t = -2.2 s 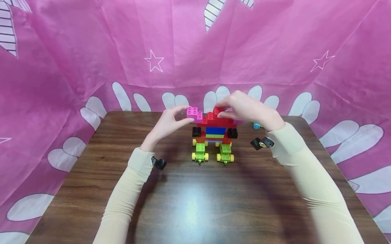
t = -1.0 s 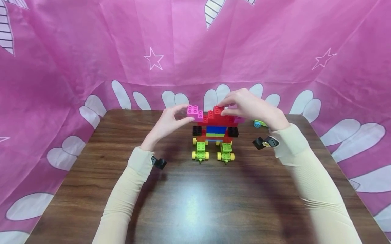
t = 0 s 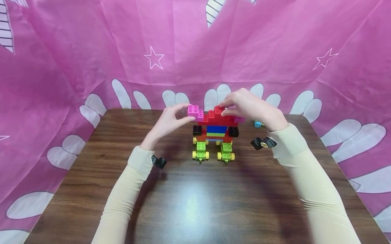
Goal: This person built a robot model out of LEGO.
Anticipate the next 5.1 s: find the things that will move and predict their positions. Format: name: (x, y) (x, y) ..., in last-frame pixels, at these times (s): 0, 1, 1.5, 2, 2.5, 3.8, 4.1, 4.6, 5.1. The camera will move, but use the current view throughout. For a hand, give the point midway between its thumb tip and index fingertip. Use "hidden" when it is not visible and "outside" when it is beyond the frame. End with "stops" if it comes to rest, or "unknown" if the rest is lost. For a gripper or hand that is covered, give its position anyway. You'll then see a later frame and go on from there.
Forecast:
small lime green square brick: hidden (281, 138) (281, 138) (281, 138) (281, 138) (282, 137) (283, 133) (283, 123) (278, 113)
right hand: (225, 113) (239, 104) (276, 99) (287, 116) (290, 132) (288, 137) (289, 133) (289, 123) (283, 113)

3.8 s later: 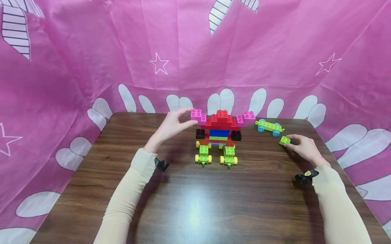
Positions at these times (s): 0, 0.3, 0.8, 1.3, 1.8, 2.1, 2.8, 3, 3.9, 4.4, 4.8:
small lime green square brick: (285, 141) (285, 137) (285, 127) (279, 117) (270, 107) (261, 104) (241, 104) (236, 106) (224, 108) stops
right hand: (291, 141) (292, 137) (291, 127) (285, 117) (276, 107) (267, 103) (246, 104) (242, 106) (229, 109) stops

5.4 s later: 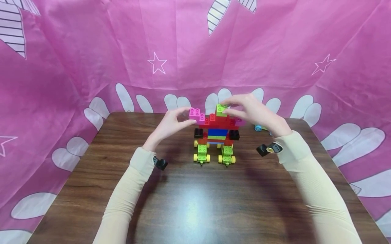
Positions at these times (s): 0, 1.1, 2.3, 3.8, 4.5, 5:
right hand: (226, 109) (226, 110) (228, 111) (266, 100) (273, 118) (271, 123)

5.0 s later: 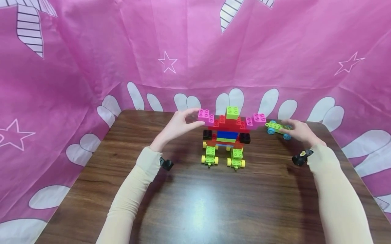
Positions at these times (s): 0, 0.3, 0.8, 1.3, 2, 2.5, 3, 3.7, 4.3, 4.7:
lime green car base with blue wheels: (279, 129) (278, 129) (277, 132) (278, 138) (278, 142) (274, 144) (280, 146) (298, 129) (289, 107) (260, 106)
right hand: (286, 126) (286, 128) (287, 132) (289, 136) (288, 138) (282, 142) (287, 144) (306, 127) (297, 104) (266, 103)

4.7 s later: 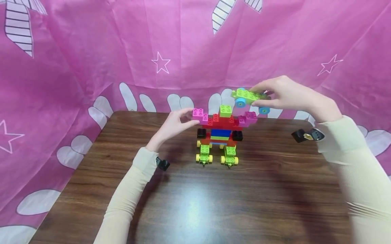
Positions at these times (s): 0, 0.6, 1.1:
lime green car base with blue wheels: (252, 99) (227, 104) (225, 106)
right hand: (256, 100) (230, 105) (229, 105)

